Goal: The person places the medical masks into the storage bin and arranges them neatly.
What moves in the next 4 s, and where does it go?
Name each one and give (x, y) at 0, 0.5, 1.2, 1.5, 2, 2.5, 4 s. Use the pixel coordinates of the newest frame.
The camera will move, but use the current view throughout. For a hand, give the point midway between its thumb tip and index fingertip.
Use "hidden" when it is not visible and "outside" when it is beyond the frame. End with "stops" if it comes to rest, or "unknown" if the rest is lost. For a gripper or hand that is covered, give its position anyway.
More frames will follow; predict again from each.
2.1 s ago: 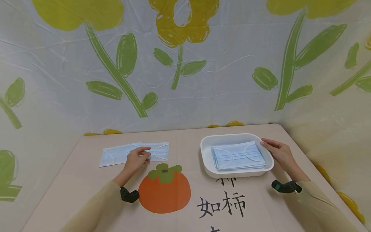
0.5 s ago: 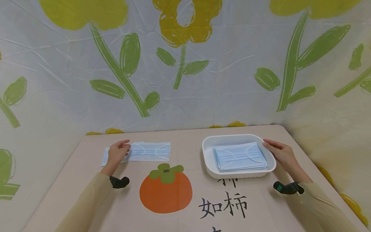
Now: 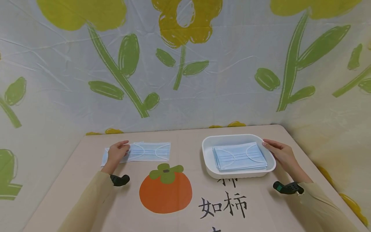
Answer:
light blue medical mask: (151, 152) (151, 152) (152, 153) (153, 153) (152, 153) (153, 153) (169, 154)
left hand: (134, 144) (136, 145) (139, 149) (139, 149) (138, 150) (140, 150) (153, 150)

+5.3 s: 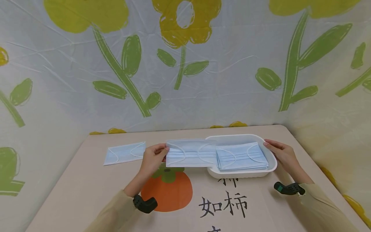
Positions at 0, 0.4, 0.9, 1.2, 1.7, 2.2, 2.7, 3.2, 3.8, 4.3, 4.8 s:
light blue medical mask: (191, 153) (201, 155) (212, 152) (219, 151) (231, 149) (239, 149) (244, 150) (244, 152) (242, 152) stops
left hand: (175, 147) (186, 146) (197, 144) (204, 144) (215, 143) (224, 143) (229, 145) (230, 146) (227, 146) (224, 146) (223, 144)

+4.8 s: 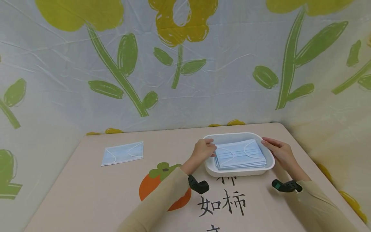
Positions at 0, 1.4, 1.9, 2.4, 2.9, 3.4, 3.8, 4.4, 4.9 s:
left hand: (221, 143) (194, 145) (182, 149) (168, 152) (153, 153) (137, 151) (126, 150) (113, 149) (109, 148)

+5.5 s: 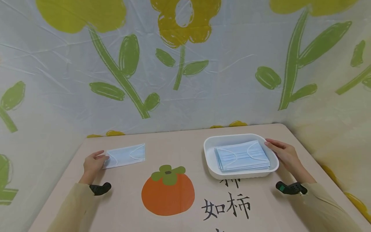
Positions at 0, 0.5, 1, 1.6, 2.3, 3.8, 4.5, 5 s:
light blue medical mask: (125, 155) (125, 156) (125, 155) (127, 155) (130, 156) (154, 158) (168, 158) (177, 158)
left hand: (111, 155) (112, 156) (111, 157) (112, 158) (115, 161) (138, 160) (151, 158) (160, 155)

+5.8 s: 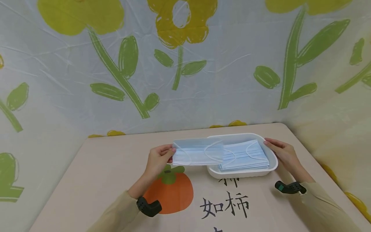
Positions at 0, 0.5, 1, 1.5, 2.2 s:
light blue medical mask: (198, 152) (212, 157) (224, 153) (232, 146) (239, 146)
left hand: (181, 148) (195, 152) (206, 149) (215, 143) (223, 143)

